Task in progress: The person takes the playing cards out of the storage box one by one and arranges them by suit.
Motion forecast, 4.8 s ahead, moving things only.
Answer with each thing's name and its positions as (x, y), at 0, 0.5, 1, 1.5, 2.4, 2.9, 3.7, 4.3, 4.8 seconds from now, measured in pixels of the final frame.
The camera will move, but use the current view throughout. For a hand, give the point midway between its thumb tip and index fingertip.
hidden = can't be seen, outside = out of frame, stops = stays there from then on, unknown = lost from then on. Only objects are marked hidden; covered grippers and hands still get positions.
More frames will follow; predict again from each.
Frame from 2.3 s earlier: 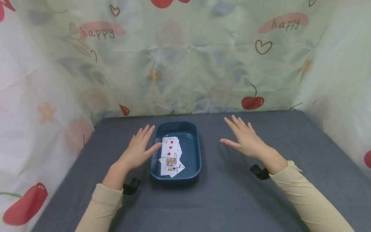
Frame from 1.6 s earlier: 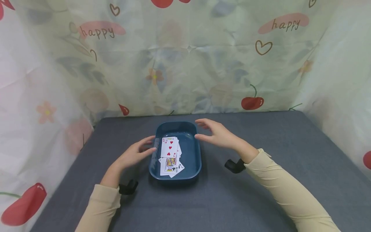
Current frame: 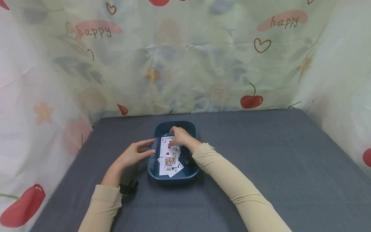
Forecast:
three of hearts card: (169, 148) (169, 148) (166, 147) (172, 138) (206, 133) (215, 136) (212, 139) stops
right hand: (170, 138) (171, 141) (169, 138) (175, 127) (209, 123) (216, 126) (213, 130) (207, 124) (182, 124)

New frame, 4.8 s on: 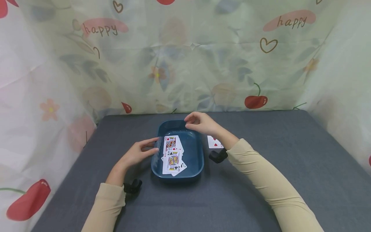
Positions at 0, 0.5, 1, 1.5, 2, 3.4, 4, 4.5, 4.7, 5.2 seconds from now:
king of clubs card: (174, 161) (174, 161) (174, 161) (174, 162) (172, 160) (207, 133) (229, 136) (234, 137) stops
right hand: (186, 124) (169, 135) (168, 144) (170, 154) (170, 151) (204, 122) (225, 125) (231, 127) (232, 128) (231, 130)

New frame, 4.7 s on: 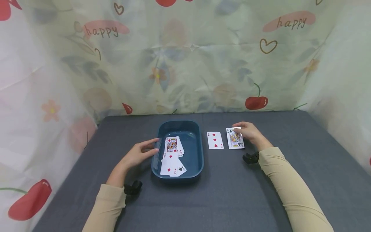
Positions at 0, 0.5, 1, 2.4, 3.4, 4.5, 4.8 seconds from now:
two of diamonds card: (170, 164) (170, 164) (170, 164) (170, 164) (170, 164) (169, 148) (171, 142)
right hand: (232, 128) (231, 130) (231, 128) (175, 130) (167, 151) (171, 139) (174, 132)

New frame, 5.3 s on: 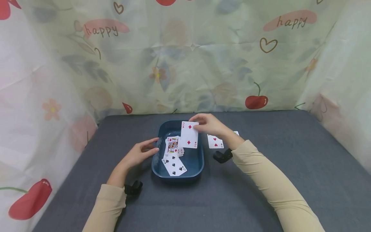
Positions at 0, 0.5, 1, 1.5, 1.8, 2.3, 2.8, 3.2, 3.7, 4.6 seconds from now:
two of diamonds card: (190, 135) (219, 131) (244, 133) (254, 135) (256, 137) stops
right hand: (192, 125) (220, 120) (242, 122) (251, 125) (253, 127) (254, 127) (230, 122) (200, 127) (174, 135) (167, 150)

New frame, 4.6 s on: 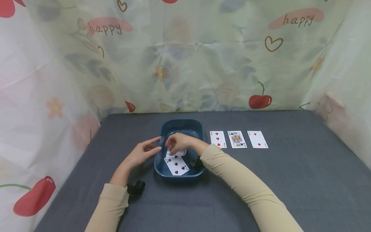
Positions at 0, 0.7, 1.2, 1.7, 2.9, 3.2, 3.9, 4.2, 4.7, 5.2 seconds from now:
five of spades card: (176, 164) (177, 164) (177, 164) (174, 158) (221, 143) (225, 152) (224, 163) stops
right hand: (169, 149) (173, 156) (173, 156) (171, 147) (219, 129) (222, 138) (221, 149) (221, 145) (204, 132) (185, 129)

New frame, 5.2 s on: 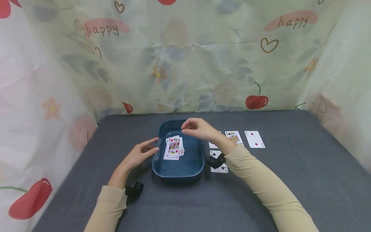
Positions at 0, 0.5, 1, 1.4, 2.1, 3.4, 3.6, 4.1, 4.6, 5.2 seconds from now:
queen of diamonds card: (174, 146) (174, 146) (174, 146) (174, 146) (174, 146) (182, 140) (190, 138) (218, 130) (247, 132) (258, 137)
right hand: (183, 130) (172, 132) (172, 137) (175, 139) (175, 141) (181, 130) (189, 128) (217, 120) (245, 121) (257, 127)

